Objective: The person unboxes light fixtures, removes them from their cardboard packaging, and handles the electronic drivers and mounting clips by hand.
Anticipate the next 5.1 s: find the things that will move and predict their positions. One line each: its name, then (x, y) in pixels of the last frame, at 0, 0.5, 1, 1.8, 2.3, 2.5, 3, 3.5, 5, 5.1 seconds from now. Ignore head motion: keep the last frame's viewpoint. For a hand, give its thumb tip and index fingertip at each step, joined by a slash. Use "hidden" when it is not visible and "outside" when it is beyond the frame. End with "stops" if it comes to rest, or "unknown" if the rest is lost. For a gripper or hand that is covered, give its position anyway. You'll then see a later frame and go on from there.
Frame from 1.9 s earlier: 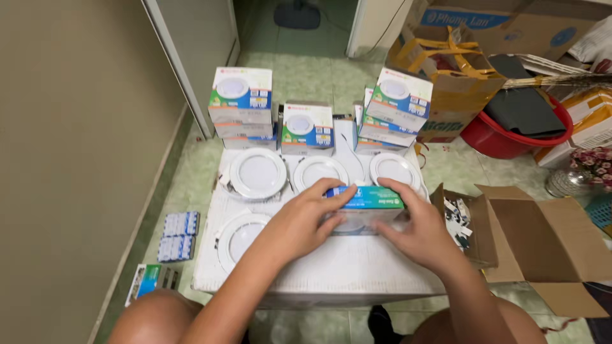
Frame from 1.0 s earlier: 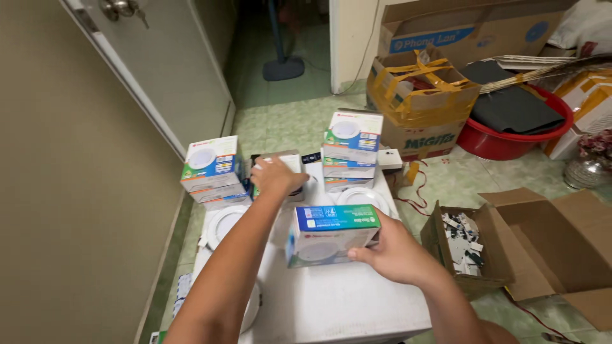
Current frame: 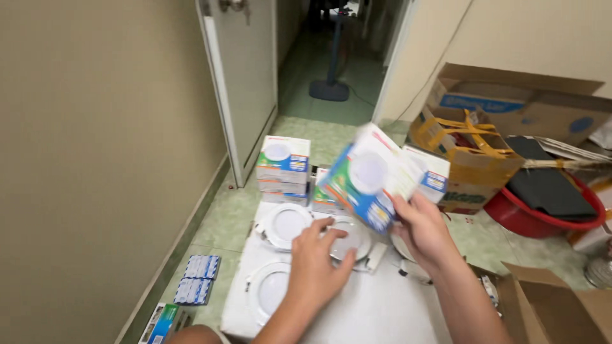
LED downlight retail box: (369, 179) (275, 139) (277, 149) stops
round white downlight with grey back: (277, 292) (277, 292) (277, 292) (285, 299) (354, 252) (377, 244) (413, 253) (444, 257) (367, 260) (365, 256)
white LED driver with cable: hidden hidden hidden (257, 230) (302, 258) (312, 244) (321, 227) (326, 261) hidden hidden
left hand: (353, 252)/(346, 236) (320, 243)/(317, 231) (314, 237)/(311, 224) (275, 222)/(274, 216) (310, 247)/(310, 229) (327, 254)/(322, 239) (334, 241)/(335, 228) (328, 237)/(328, 241) (334, 238)/(349, 238) (327, 239)/(346, 238)
right hand: (394, 196)/(385, 186) (298, 132)/(301, 140) (298, 141)/(304, 146) (257, 338)/(290, 265) (346, 271)/(342, 239) (378, 258)/(354, 241) (402, 300)/(398, 220) (440, 309)/(432, 220) (391, 284)/(382, 235) (398, 280)/(380, 240)

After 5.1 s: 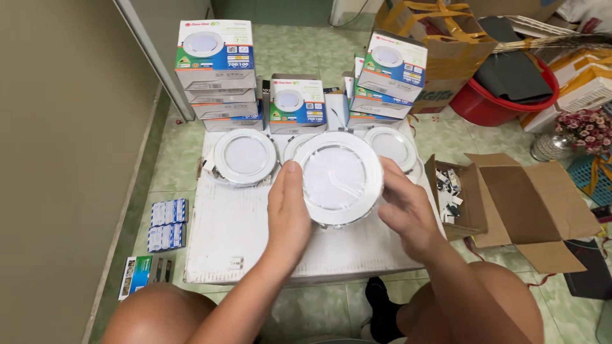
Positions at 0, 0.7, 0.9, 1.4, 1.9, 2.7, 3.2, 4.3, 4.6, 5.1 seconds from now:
round white downlight with grey back: (336, 179) (355, 180) (362, 179) (370, 171) (357, 162) (344, 169) (350, 170) (370, 166) (374, 165) (370, 174)
left hand: (291, 165)/(314, 161) (310, 173)/(331, 160) (321, 191)/(341, 159) (351, 201)/(346, 161) (329, 167)/(329, 152) (308, 173)/(321, 157) (306, 177)/(316, 163) (343, 187)/(343, 167) (342, 190)/(324, 156) (352, 188)/(339, 135)
right hand: (379, 205)/(355, 159) (386, 187)/(375, 198) (392, 181)/(378, 187) (387, 174)/(369, 170) (395, 167)/(370, 164) (345, 212)/(372, 158) (364, 200)/(384, 157) (389, 178)/(377, 150) (404, 172)/(387, 145) (389, 185)/(371, 153)

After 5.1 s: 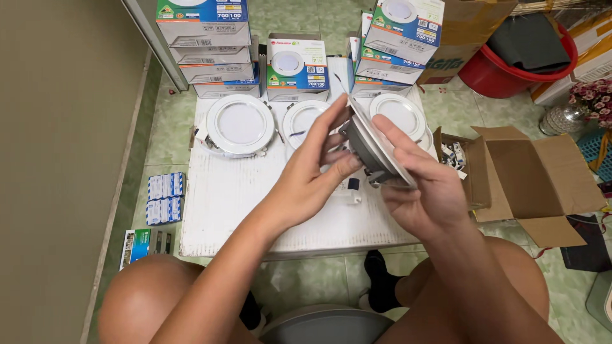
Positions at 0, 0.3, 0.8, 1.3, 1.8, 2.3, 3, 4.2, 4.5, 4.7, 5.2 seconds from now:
round white downlight with grey back: (377, 143) (382, 145) (388, 131) (422, 102) (372, 118) (371, 126) (374, 128) (382, 137) (377, 132) (366, 130) (359, 136)
white LED driver with cable: (352, 190) (352, 190) (352, 190) (339, 200) (325, 211) (330, 191) (330, 194) (361, 204) (350, 196) (342, 194) (332, 197)
left hand: (357, 159)/(343, 98) (365, 161)/(357, 102) (367, 153)/(346, 99) (377, 157)/(390, 147) (319, 113)/(330, 105) (321, 117)/(327, 109) (322, 127)/(327, 117) (342, 139)/(352, 143) (325, 131)/(336, 137) (318, 127)/(329, 136) (321, 131)/(328, 144)
right hand: (397, 156)/(377, 121) (379, 156)/(384, 126) (403, 155)/(387, 148) (451, 126)/(423, 101) (410, 133)/(373, 120) (411, 128)/(375, 132) (415, 131)/(383, 144) (408, 122)/(386, 122) (418, 128)/(384, 131) (401, 141)/(375, 135) (363, 167)/(361, 161)

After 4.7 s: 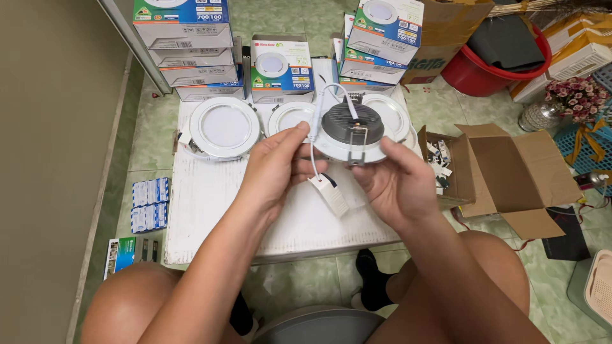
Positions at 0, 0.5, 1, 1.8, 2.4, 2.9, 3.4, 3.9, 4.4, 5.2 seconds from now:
round white downlight with grey back: (352, 130) (346, 136) (358, 129) (373, 125) (356, 131) (353, 136) (338, 148) (325, 130) (316, 124) (298, 134)
white LED driver with cable: (330, 194) (320, 197) (318, 194) (331, 200) (344, 192) (344, 194) (339, 201) (326, 192) (330, 194) (417, 148)
left hand: (304, 128)/(316, 137) (307, 132)/(315, 145) (311, 130)/(325, 142) (328, 141)/(342, 144) (318, 135)/(330, 143) (309, 142)/(331, 143) (337, 139)/(332, 149) (315, 128)/(313, 141) (301, 121)/(303, 135) (303, 141)/(297, 119)
right hand: (387, 140)/(361, 135) (350, 167)/(348, 161) (386, 155)/(363, 158) (401, 139)/(383, 123) (388, 132)/(356, 134) (392, 131)/(359, 130) (375, 137)/(355, 132) (369, 162)/(352, 170) (330, 216)/(317, 198) (408, 157)/(411, 121)

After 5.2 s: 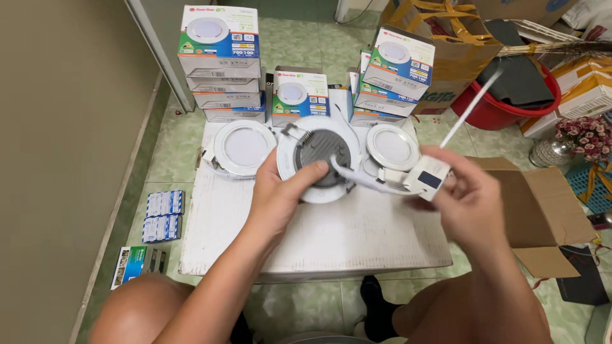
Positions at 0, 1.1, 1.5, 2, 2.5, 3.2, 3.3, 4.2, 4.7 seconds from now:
round white downlight with grey back: (318, 159) (341, 230) (346, 234) stops
white LED driver with cable: (427, 178) (398, 156) (384, 163) (383, 170) (385, 170) (381, 174) (383, 173) (387, 175) (377, 186)
left hand: (322, 165)/(317, 145) (349, 237)/(322, 212) (386, 211)/(353, 170) (377, 205)/(359, 180) (371, 200)/(363, 179) (371, 202)/(368, 180) (370, 199)/(370, 182) (366, 193)/(371, 190) (352, 187)/(384, 226)
right hand: (419, 185)/(422, 152) (396, 170)/(416, 130) (379, 176)/(399, 140) (411, 159)/(400, 139) (417, 158)/(380, 142) (407, 159)/(391, 145) (408, 160)/(390, 145) (416, 166)/(395, 145) (395, 154)/(390, 168)

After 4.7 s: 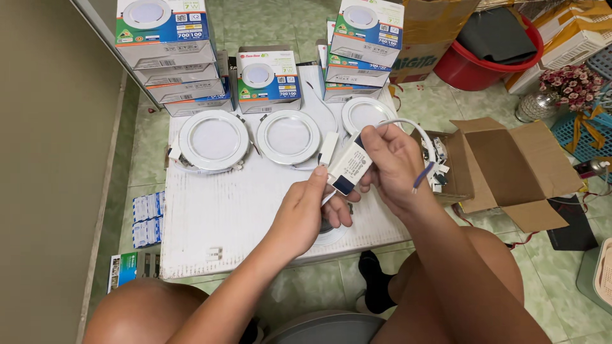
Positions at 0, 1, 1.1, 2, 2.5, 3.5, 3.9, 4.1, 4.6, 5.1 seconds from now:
round white downlight with grey back: (327, 224) (327, 224) (327, 224) (327, 224) (327, 224) (327, 224) (327, 224) (327, 224) (313, 210) (316, 210)
white LED driver with cable: (352, 164) (353, 158) (352, 158) (358, 152) (345, 142) (337, 153) (341, 152) (351, 145) (365, 146) (382, 164)
left hand: (323, 169)/(362, 204) (344, 185)/(331, 160) (346, 183)/(337, 156) (347, 190)/(342, 171) (319, 162)/(331, 183) (324, 172)/(326, 157) (325, 169)/(329, 170) (316, 157)/(330, 169) (327, 231)/(310, 170) (322, 243)/(318, 170)
right hand: (367, 127)/(365, 143) (350, 169)/(364, 131) (349, 175)/(363, 137) (360, 140)/(388, 117) (339, 161)/(364, 119) (343, 167)/(341, 161) (345, 167)/(348, 148) (351, 160)/(363, 123) (371, 158)/(377, 128) (380, 170)/(381, 157)

